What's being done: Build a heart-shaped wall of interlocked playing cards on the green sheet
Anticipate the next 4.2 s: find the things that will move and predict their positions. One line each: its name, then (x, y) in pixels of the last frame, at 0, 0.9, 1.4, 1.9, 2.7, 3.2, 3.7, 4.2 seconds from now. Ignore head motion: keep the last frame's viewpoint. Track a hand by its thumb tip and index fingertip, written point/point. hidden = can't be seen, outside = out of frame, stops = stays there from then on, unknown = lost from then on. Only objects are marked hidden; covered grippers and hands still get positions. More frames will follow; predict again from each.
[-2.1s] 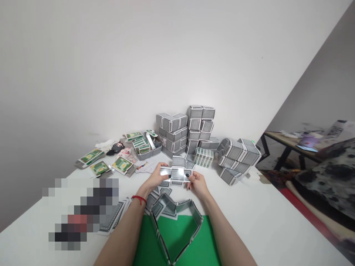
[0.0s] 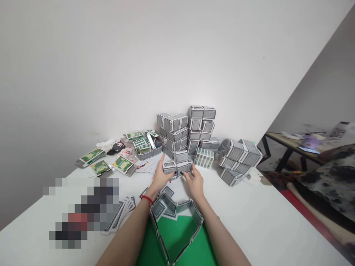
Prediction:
left hand: (174, 172)/(165, 156) (178, 174)/(179, 169) (179, 175)/(180, 172) (180, 175)/(181, 171) (180, 177)/(183, 174) (179, 180)/(182, 179) (180, 172)/(179, 168) (178, 173)/(177, 168)
right hand: (185, 172)/(192, 164) (181, 174)/(180, 166) (182, 173)/(179, 167) (183, 172)/(181, 167) (184, 173)/(182, 166) (184, 174)/(182, 165) (185, 170)/(191, 165) (185, 171)/(185, 170)

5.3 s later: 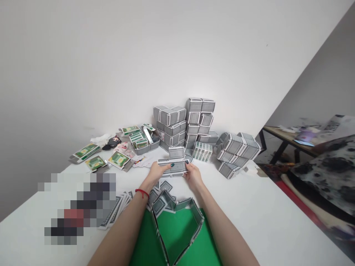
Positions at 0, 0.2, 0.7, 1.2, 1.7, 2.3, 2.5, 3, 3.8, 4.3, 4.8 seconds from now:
left hand: (174, 165)/(173, 161) (173, 165)/(172, 161) (173, 166)/(172, 161) (173, 165)/(171, 161) (174, 165)/(172, 161) (173, 162)/(176, 163) (168, 158)/(177, 163) (175, 165)/(176, 161) (161, 157)/(169, 161) (163, 157)/(171, 161) (165, 160)/(170, 162)

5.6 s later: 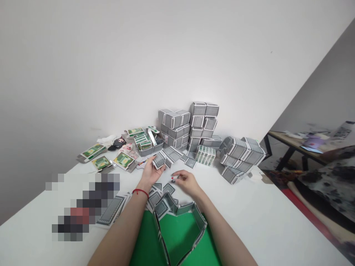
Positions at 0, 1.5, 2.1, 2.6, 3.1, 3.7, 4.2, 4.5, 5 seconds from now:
interlocked playing card panel: (167, 157) (168, 159) (169, 161) (170, 162) (169, 161) (167, 162) (167, 174) (166, 177) (167, 177)
spade playing card with gray back: (169, 189) (190, 169) (188, 176) (188, 175) (187, 173) stops
left hand: (156, 157)/(157, 156) (157, 158)/(157, 157) (159, 159)/(158, 158) (160, 161)/(160, 158) (161, 161)/(160, 159) (149, 155)/(160, 157) (161, 166)/(161, 166) (167, 170)/(167, 169) (167, 171)/(166, 171)
right hand: (174, 181)/(173, 176) (190, 170)/(188, 171) (188, 175)/(187, 178) (189, 174)/(188, 177) (187, 172)/(187, 175) (189, 173)/(189, 173) (191, 173)/(191, 174) (189, 173)/(190, 173) (189, 171)/(192, 176)

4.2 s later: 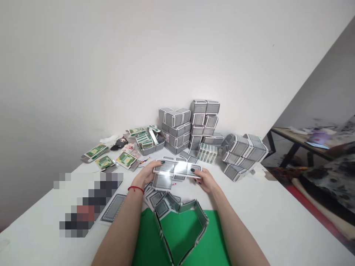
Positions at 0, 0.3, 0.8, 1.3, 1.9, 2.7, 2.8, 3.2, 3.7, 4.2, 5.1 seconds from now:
left hand: (163, 165)/(163, 165) (169, 169)/(169, 168) (169, 170)/(168, 169) (170, 169)/(169, 168) (170, 169)/(168, 168) (170, 167)/(169, 166) (167, 164)/(169, 163) (168, 170)/(171, 166) stops

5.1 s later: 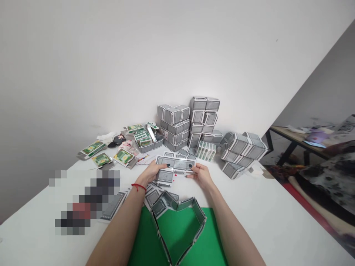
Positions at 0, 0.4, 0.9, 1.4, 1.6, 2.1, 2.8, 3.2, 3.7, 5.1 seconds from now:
right hand: (189, 167)/(190, 168) (191, 168)/(191, 167) (189, 168)/(191, 170) (190, 168)/(191, 169) (191, 169)/(191, 169) (188, 168)/(190, 171) (194, 169)/(198, 175) (193, 168)/(196, 175) (191, 169)/(194, 176) (191, 166)/(194, 160)

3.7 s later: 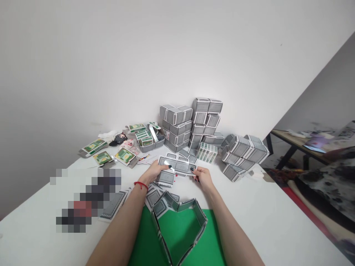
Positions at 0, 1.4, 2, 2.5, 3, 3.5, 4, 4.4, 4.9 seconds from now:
interlocked playing card panel: (169, 168) hidden (169, 154) (165, 151) (165, 151) (168, 153) (170, 155) stops
spade playing card with gray back: (187, 168) (190, 167) (179, 173) stops
right hand: (191, 169)/(195, 177) (192, 167)/(195, 161) (180, 172)/(178, 174) (180, 172)/(179, 176) (182, 172)/(181, 176) (181, 170)/(180, 175) stops

